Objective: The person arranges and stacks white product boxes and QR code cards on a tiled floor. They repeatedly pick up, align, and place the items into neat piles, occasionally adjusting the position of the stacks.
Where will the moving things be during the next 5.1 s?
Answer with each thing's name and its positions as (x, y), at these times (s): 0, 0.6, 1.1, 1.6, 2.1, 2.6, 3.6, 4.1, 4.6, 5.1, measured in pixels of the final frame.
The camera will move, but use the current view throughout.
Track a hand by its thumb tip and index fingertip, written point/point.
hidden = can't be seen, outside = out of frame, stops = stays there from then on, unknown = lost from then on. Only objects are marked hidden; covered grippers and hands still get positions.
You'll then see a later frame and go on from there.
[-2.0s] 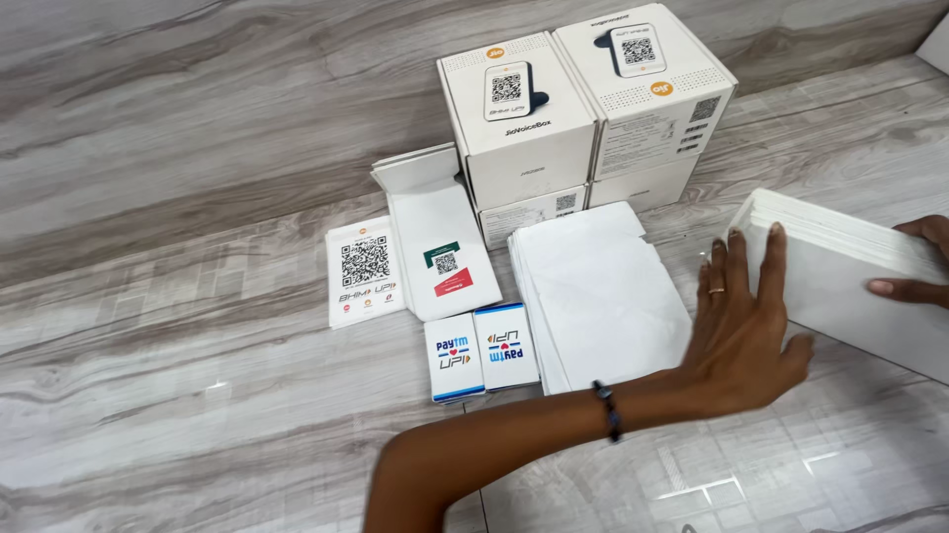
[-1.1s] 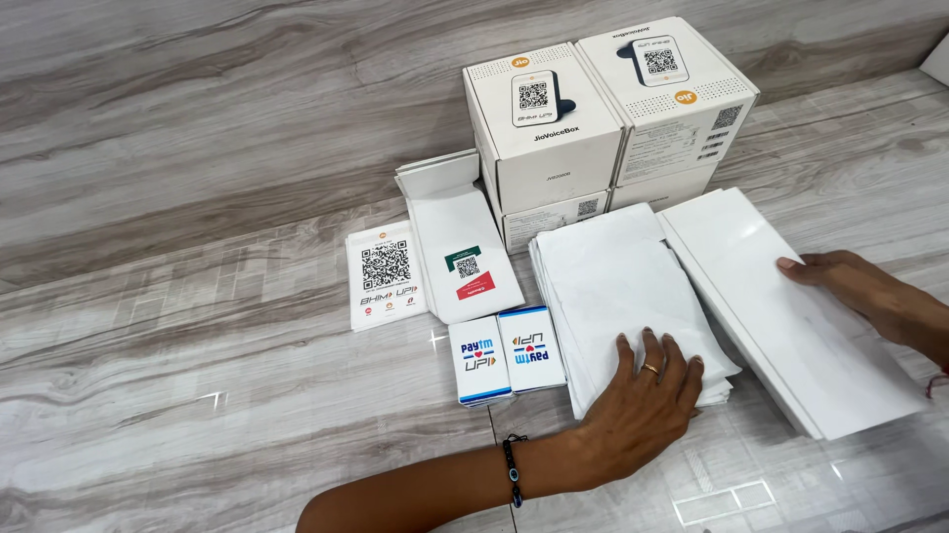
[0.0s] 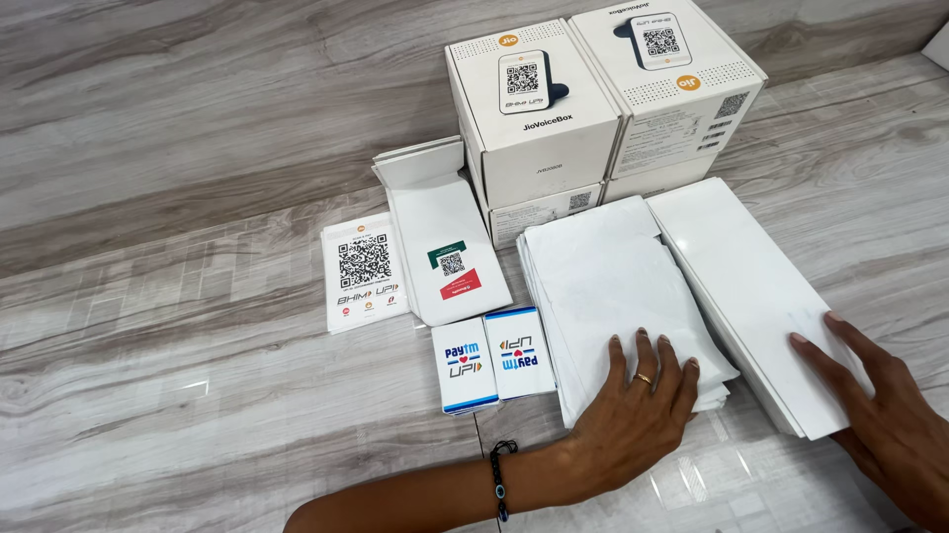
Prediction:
stack of long white boards: (756, 299) (754, 318) (761, 346) (761, 346) (761, 346) (761, 346) (761, 346) (761, 346) (774, 314) (746, 311)
stack of white sheets: (620, 302) (618, 320) (622, 301) (779, 400) (761, 331) (658, 380) (615, 318) (622, 321) (628, 315) (616, 317)
left hand: (686, 416)/(687, 360) (652, 432)/(709, 346) (632, 361)/(662, 320) (778, 418)/(780, 402) (643, 269)/(674, 205) (541, 271)/(564, 268) (518, 407)/(545, 340) (611, 443)/(617, 381) (679, 420)/(653, 320) (682, 429)/(661, 333)
right hand: (826, 426)/(800, 339) (810, 433)/(804, 332) (803, 447)/(843, 341) (786, 416)/(854, 289) (806, 434)/(839, 366) (666, 476)/(617, 436) (673, 419)/(618, 366) (681, 416)/(674, 334) (805, 239)/(762, 229) (783, 243)/(739, 233)

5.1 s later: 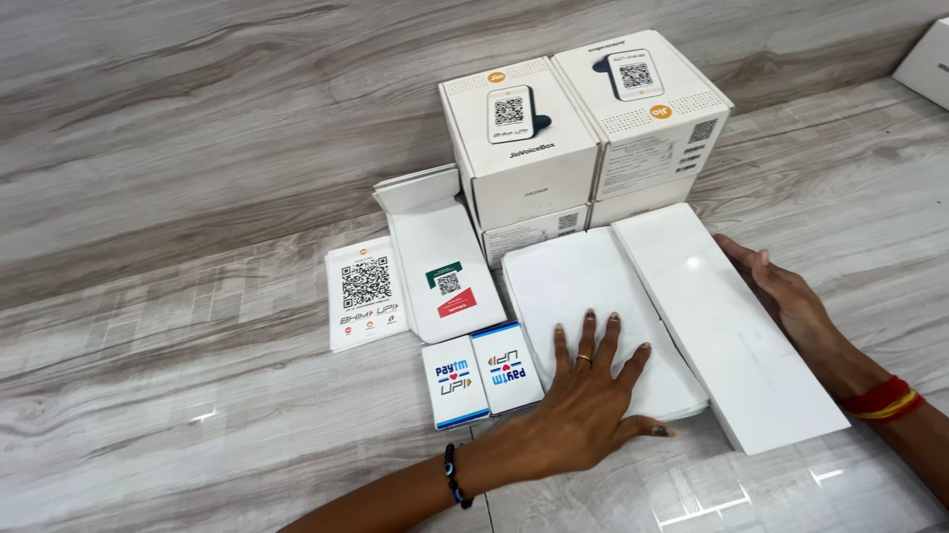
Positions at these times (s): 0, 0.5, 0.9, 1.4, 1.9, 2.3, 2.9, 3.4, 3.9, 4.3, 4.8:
stack of BHIM UPI QR cards: (366, 293) (366, 293) (366, 293) (366, 293) (368, 301) (368, 281) (519, 305) (597, 322) (586, 305) stops
left hand: (667, 435)/(647, 342) (449, 395)/(403, 343) (480, 402)/(428, 366) (493, 407)/(440, 362) (345, 297)/(291, 288) (354, 292)/(352, 281) (492, 327)/(495, 303) (592, 363)/(548, 308) (611, 378)/(558, 310) (616, 380)/(566, 306) (467, 248)/(431, 201)
right hand: (758, 254)/(720, 247) (792, 244)/(753, 229) (752, 272)/(730, 259) (755, 267)/(736, 253) (764, 266)/(742, 256) (765, 267)/(747, 256) (776, 312)/(786, 275) (661, 373)/(608, 335) (643, 357)/(588, 319) (634, 368)/(589, 323) (711, 212)/(742, 139)

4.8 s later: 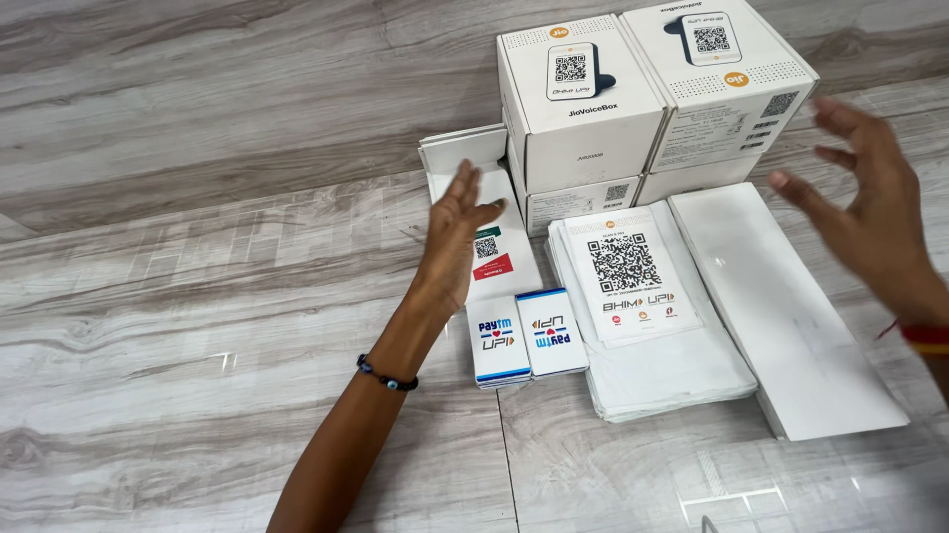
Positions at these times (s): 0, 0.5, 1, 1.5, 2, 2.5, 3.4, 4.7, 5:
left hand: (505, 206)/(471, 157) (556, 237)/(514, 183) (557, 240)/(514, 181) (556, 241)/(517, 180) (537, 213)/(506, 173) (543, 186)/(502, 142) (460, 315)/(448, 260) (456, 315)/(437, 288) (468, 319)/(444, 287)
right hand: (770, 186)/(816, 107) (745, 215)/(778, 121) (762, 192)/(744, 154) (765, 202)/(754, 161) (762, 197)/(748, 165) (744, 155)/(754, 139) (678, 427)/(651, 352) (825, 208)/(778, 215) (831, 211)/(776, 217)

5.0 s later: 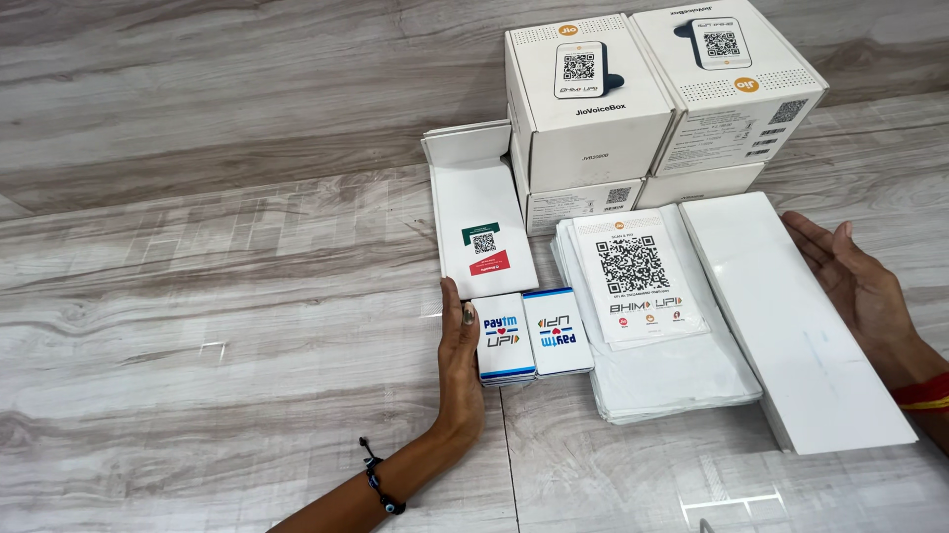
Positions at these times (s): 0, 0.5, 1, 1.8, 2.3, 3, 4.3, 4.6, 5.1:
stack of BHIM UPI QR cards: (635, 277) (635, 277) (635, 277) (635, 277) (638, 279) (655, 264) (665, 263) (647, 278) (649, 275)
single Paytm UPI card: (558, 330) (558, 330) (558, 330) (558, 330) hidden hidden hidden (566, 308) (565, 307)
left hand: (472, 318)/(448, 284) (480, 318)/(457, 280) (589, 366)/(558, 285) (574, 162)/(524, 79) (620, 310)/(574, 250) (618, 283)/(629, 272) (620, 281)/(585, 212) (593, 288)/(590, 235) (526, 352)/(586, 277)
right hand: (843, 222)/(785, 225) (834, 227)/(784, 228) (731, 308)/(737, 228) (663, 146)/(688, 79) (641, 352)/(626, 286) (663, 306)/(676, 223) (686, 278)/(679, 219) (647, 369)/(617, 302) (654, 348)/(618, 304)

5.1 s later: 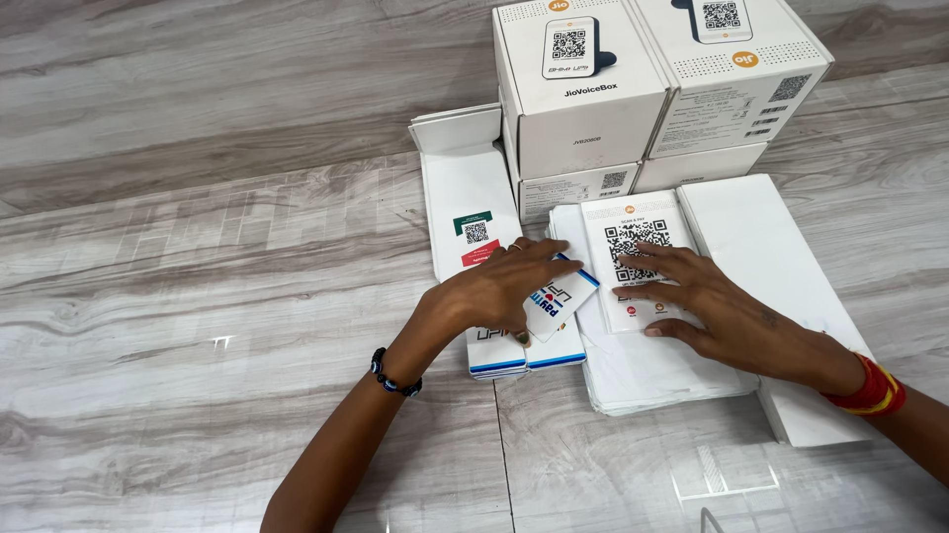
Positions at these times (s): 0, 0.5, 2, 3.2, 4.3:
single Paytm UPI card: (556, 298) (565, 298) (565, 325) (549, 328) (542, 331)
left hand: (517, 344)/(578, 266) (541, 353)/(566, 261) (561, 384)/(584, 242) (512, 392)/(495, 279) (499, 398)/(499, 283)
right hand: (648, 339)/(611, 294) (647, 340)/(614, 296) (637, 342)/(613, 288) (563, 379)/(514, 281) (556, 388)/(511, 282)

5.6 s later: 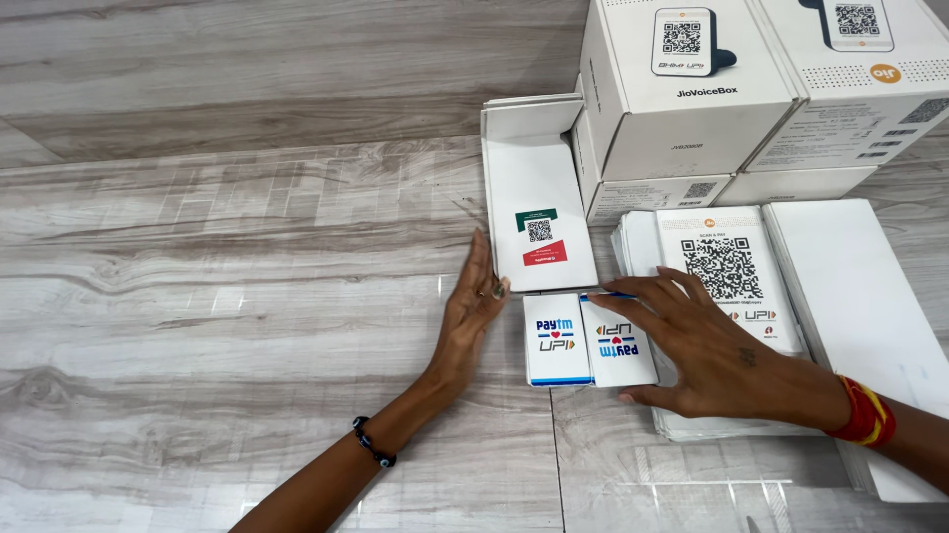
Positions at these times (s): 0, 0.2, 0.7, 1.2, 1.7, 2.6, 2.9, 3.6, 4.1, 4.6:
stack of Paytm UPI cards: (618, 342) (618, 343) (616, 342) (616, 342) (616, 342) (618, 365) (612, 363) (612, 341) stops
single Paytm UPI card: (618, 339) (618, 340) (616, 339) (616, 339) (616, 339) (618, 362) (612, 360) (612, 338) stops
left hand: (506, 293)/(476, 230) (499, 290)/(478, 229) (500, 298)/(498, 250) (497, 284)/(497, 244) (512, 283)/(496, 241) (564, 411)/(579, 291) (560, 419)/(576, 288) (557, 407)/(560, 272) (576, 431)/(558, 280) (559, 371)/(511, 281)
right hand: (620, 400)/(597, 295) (625, 399)/(593, 296) (615, 368)/(598, 277) (607, 361)/(593, 268) (621, 391)/(597, 275) (619, 427)/(586, 302) (630, 426)/(583, 297) (627, 396)/(594, 281) (619, 408)/(597, 285) (646, 337)/(646, 247)

